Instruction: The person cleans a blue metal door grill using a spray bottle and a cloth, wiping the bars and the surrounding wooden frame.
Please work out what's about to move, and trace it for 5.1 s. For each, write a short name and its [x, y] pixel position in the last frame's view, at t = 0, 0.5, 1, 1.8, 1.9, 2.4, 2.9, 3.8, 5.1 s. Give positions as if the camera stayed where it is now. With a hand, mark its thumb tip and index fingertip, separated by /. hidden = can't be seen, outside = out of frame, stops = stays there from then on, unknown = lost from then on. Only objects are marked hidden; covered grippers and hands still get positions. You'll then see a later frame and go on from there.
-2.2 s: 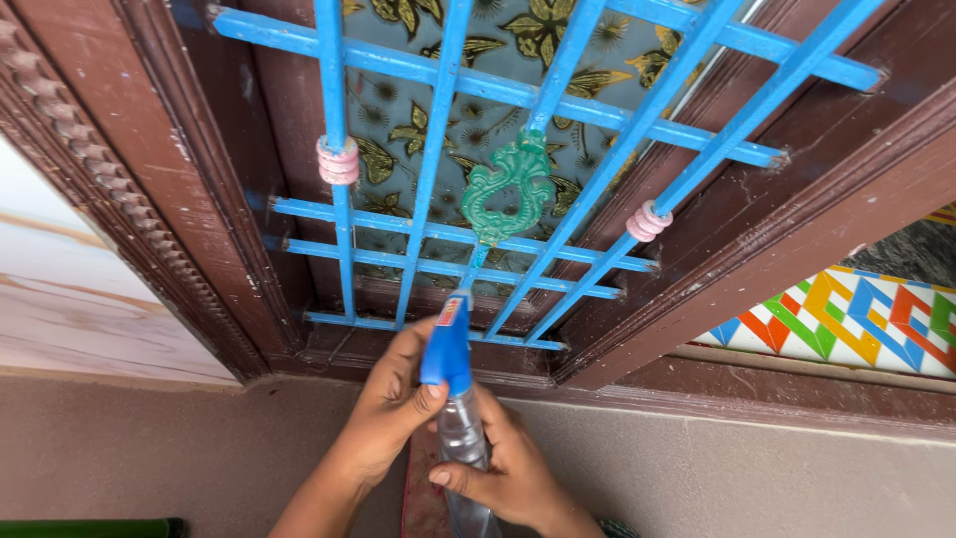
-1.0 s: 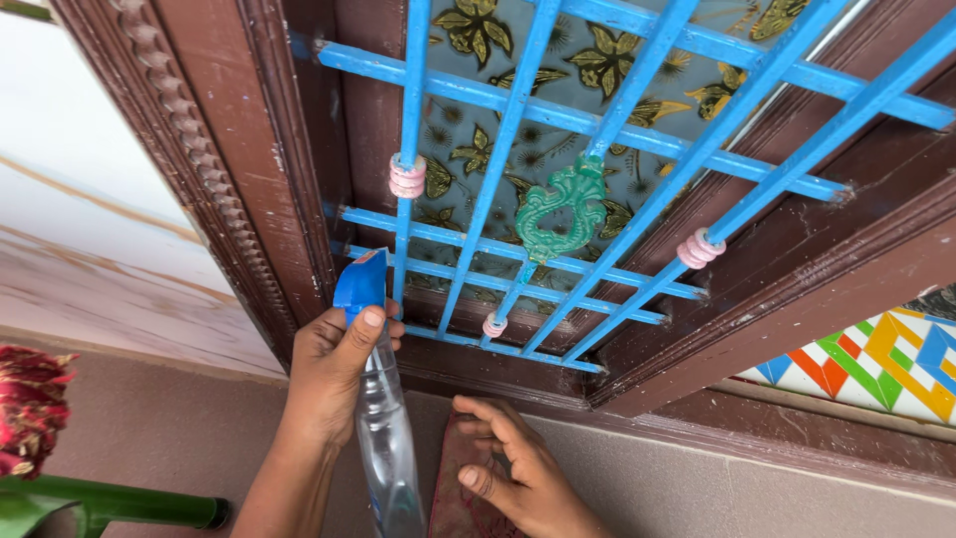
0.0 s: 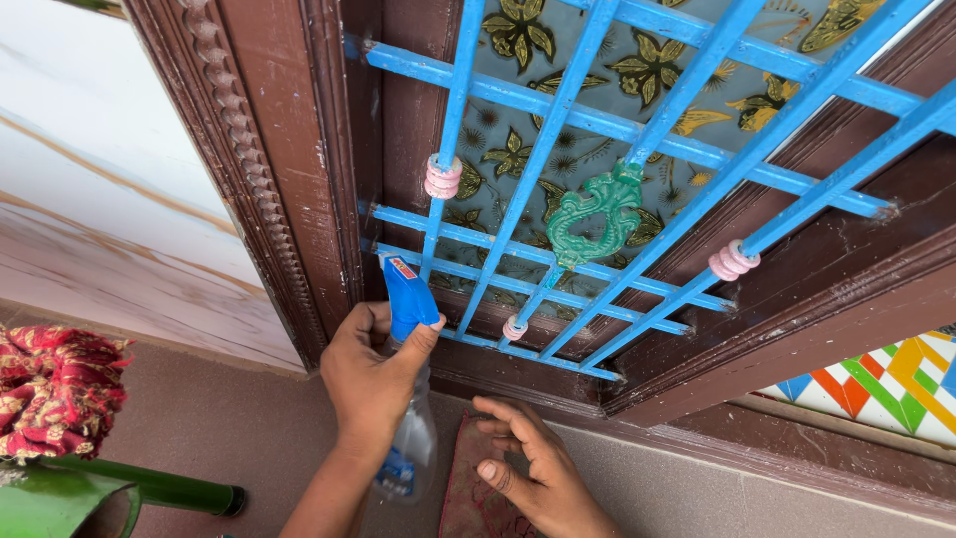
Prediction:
clear spray bottle with blue trigger head: [409, 396] [464, 441] [532, 419] [781, 422] [776, 414] [765, 408] stops
pink cloth: [475, 493] [475, 493] [475, 493] [475, 493] [475, 493] [475, 493] [475, 493] [531, 382] [596, 415]
left hand: [439, 319]/[404, 324] [483, 360]/[461, 368] [568, 426]/[540, 360] [533, 423]/[526, 388] [528, 421]/[526, 387] [524, 408]/[522, 377] [496, 423]/[489, 410] [435, 390]/[420, 375] [451, 394]/[437, 366]
right hand: [478, 460]/[478, 404] [516, 430]/[520, 383] [512, 458]/[561, 364] [791, 416]/[847, 405] [775, 406]/[823, 396] [743, 404]/[803, 392] [641, 445]/[620, 424] [479, 403]/[497, 351] [540, 404]/[554, 363]

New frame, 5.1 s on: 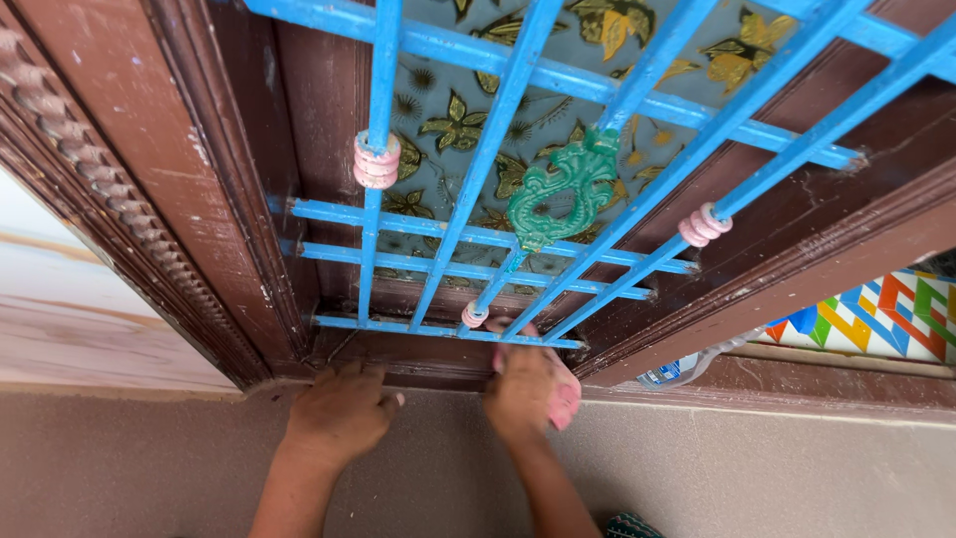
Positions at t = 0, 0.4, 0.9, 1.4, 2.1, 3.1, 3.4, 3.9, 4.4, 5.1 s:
pink cloth: [550, 381] [427, 363] [536, 361] [406, 351] [521, 368] [504, 382] [473, 362] [412, 365] [302, 389] [477, 384]
left hand: [396, 398]/[376, 369] [389, 392]/[372, 362] [376, 393]/[357, 364] [357, 383]/[355, 353] [360, 394]/[349, 361] [358, 397]/[343, 369] [351, 399]/[335, 379] [363, 389]/[362, 379] [463, 377]/[429, 338] [423, 374]/[401, 343]
right hand: [492, 381]/[500, 337] [369, 375]/[369, 353] [513, 383]/[509, 336] [356, 396]/[357, 353] [496, 390]/[514, 354] [516, 378]/[531, 364] [445, 407]/[444, 352] [388, 379]/[376, 339] [310, 385]/[320, 329] [460, 407]/[446, 378]

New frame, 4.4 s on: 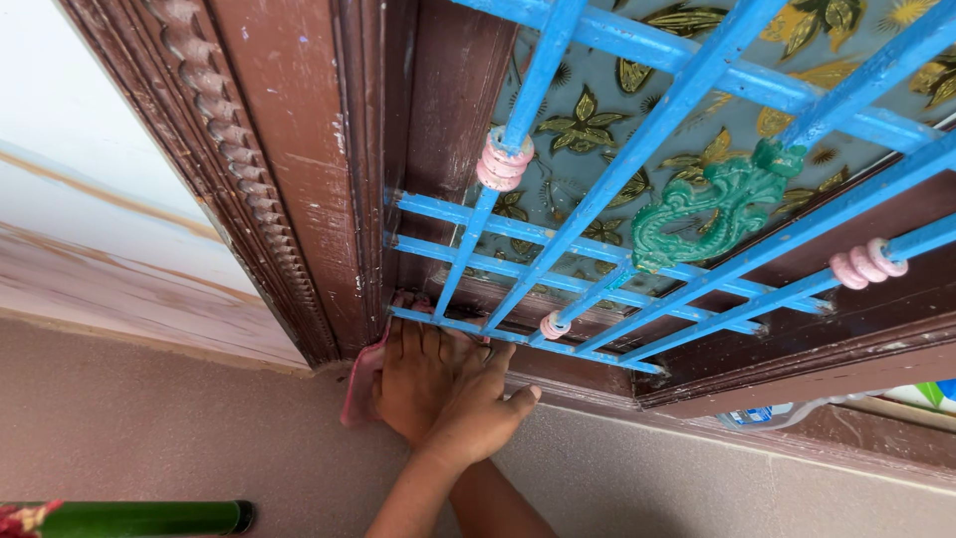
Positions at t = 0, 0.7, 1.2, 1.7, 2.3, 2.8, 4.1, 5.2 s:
pink cloth: [373, 377] [544, 399] [510, 396] [465, 390] [536, 385] [512, 377] [589, 421] [467, 350]
left hand: [535, 392]/[503, 345] [493, 382]/[473, 345] [442, 379]/[427, 375] [451, 381]/[432, 370] [458, 382]/[439, 357] [468, 392]/[451, 359] [479, 409]/[462, 373] [459, 344]/[442, 332]
right hand: [381, 374]/[397, 320] [523, 420]/[512, 388] [531, 415]/[515, 376] [497, 360]/[498, 326] [572, 398]/[573, 354] [542, 388]/[545, 344] [606, 424]/[597, 379] [544, 410]/[550, 376]

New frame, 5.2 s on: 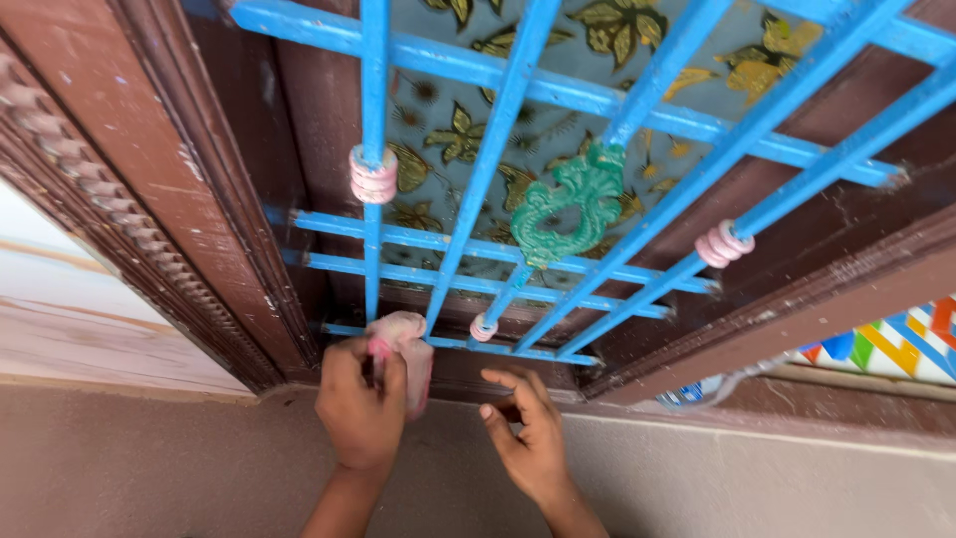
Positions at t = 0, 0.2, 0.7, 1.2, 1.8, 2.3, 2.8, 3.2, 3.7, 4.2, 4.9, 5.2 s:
clear spray bottle with blue trigger head: [738, 377] [738, 377] [738, 377] [738, 377] [738, 377] [738, 377] [738, 377] [738, 377] [738, 377] [738, 377] [761, 381] [930, 469]
pink cloth: [403, 356] [384, 344] [398, 391] [369, 342] [304, 296] [367, 366] [454, 399] [482, 340] [465, 368] [528, 496] [514, 497] [514, 497]
left hand: [394, 351]/[378, 340] [399, 362]/[402, 331] [386, 371]/[370, 355] [390, 349]/[357, 328] [311, 334]/[312, 301] [373, 356]/[358, 340] [450, 399]/[460, 355] [421, 349]/[423, 310] [418, 343]/[417, 311] [449, 359]/[456, 334] [465, 377]/[477, 354] [528, 431]/[537, 392]
right hand: [485, 408]/[489, 374] [487, 404]/[490, 371] [473, 411]/[469, 378] [462, 420]/[453, 395] [458, 415]/[448, 398] [457, 416]/[451, 388] [473, 404]/[479, 360] [476, 369]/[516, 320] [485, 343]/[500, 306] [526, 438]/[515, 411] [734, 384]/[772, 376] [866, 510]/[864, 445]

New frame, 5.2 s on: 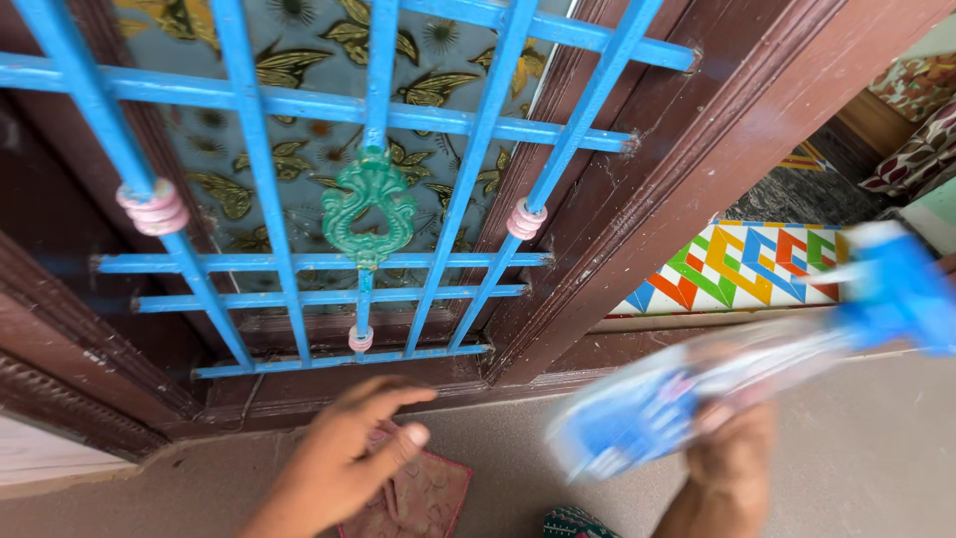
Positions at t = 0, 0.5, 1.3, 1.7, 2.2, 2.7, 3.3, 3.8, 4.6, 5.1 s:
clear spray bottle with blue trigger head: [739, 371] [492, 393] [462, 456] [454, 452] [441, 438] [460, 435] [482, 432] [465, 435] [473, 424] [513, 443]
left hand: [414, 427]/[423, 388] [317, 390]/[355, 355] [439, 461]/[457, 419] [434, 452]/[455, 428] [383, 402]/[390, 384] [399, 410]/[408, 389] [404, 412]/[411, 392] [414, 415]/[419, 397] [416, 417]/[426, 399] [408, 426]/[422, 410]
right hand: [707, 418]/[703, 365] [448, 470]/[459, 394] [492, 460]/[457, 363] [478, 426]/[457, 365] [481, 397]/[451, 366] [499, 385]/[468, 358] [519, 369]/[475, 345] [501, 374]/[470, 344] [513, 358]/[486, 334] [499, 426]/[503, 340]

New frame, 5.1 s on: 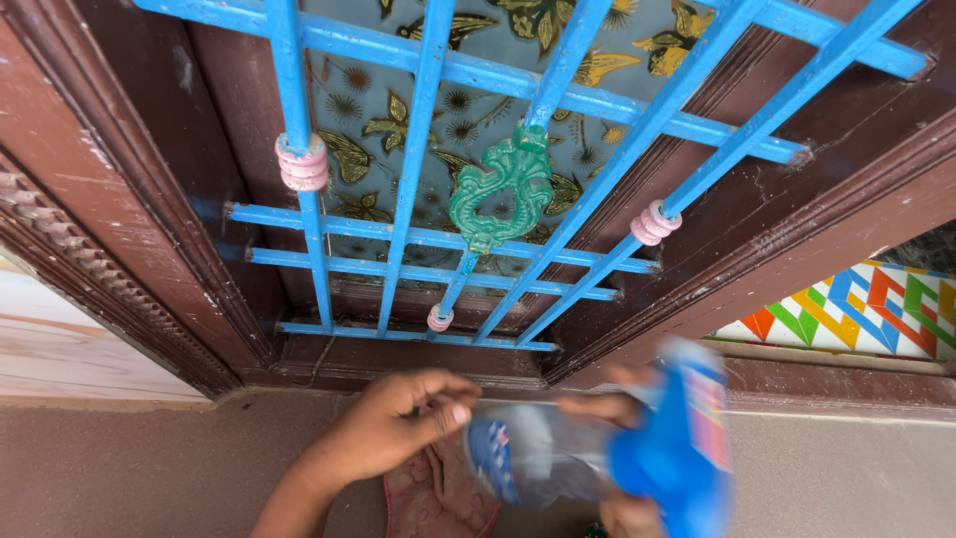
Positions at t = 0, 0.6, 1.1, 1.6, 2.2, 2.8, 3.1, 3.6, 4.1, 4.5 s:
clear spray bottle with blue trigger head: [583, 453] [515, 438] [446, 499] [441, 515] [439, 409] [431, 402] [416, 421] stops
left hand: [468, 414]/[478, 399] [481, 442]/[487, 422] [471, 405]/[476, 395] [395, 343]/[403, 337] [426, 407]/[394, 294] [485, 390]/[448, 366] [457, 365]/[432, 360] [431, 355]/[418, 356] [420, 342]/[422, 348] [428, 349]/[437, 348]
right hand: [577, 434]/[584, 344] [554, 378]/[537, 342] [480, 392]/[478, 369] [456, 506]/[429, 485] [475, 452]/[455, 406] [403, 498]/[462, 368] [401, 487]/[436, 378] [404, 488]/[412, 389] [408, 465]/[412, 382] [402, 467]/[419, 383]

